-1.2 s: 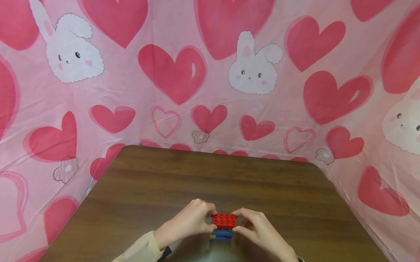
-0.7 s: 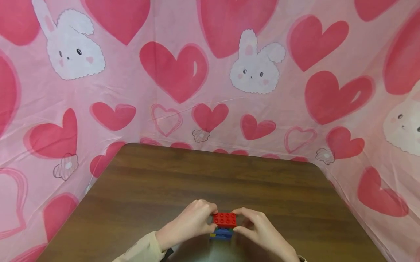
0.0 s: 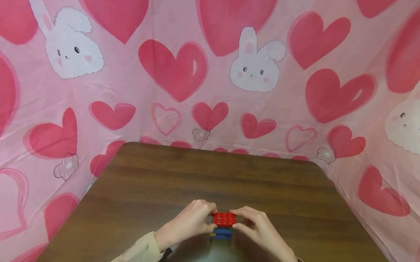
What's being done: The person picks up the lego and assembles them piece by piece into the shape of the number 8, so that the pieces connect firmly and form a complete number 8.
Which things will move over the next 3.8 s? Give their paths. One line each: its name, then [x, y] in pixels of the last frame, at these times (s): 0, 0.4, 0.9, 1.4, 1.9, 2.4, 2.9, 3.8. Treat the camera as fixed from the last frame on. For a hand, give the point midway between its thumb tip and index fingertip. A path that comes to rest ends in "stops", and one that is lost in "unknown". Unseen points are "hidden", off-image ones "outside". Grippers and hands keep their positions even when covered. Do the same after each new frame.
multicolored lego figure 8: [223, 226] [223, 226] [224, 226] [223, 222] [223, 219] [222, 217] [221, 214] [218, 209]
left hand: [216, 225] [216, 225] [216, 225] [217, 217] [217, 211] [216, 205] [215, 201] [210, 198]
right hand: [232, 222] [232, 223] [232, 223] [231, 214] [231, 209] [233, 207] [230, 204] [228, 202]

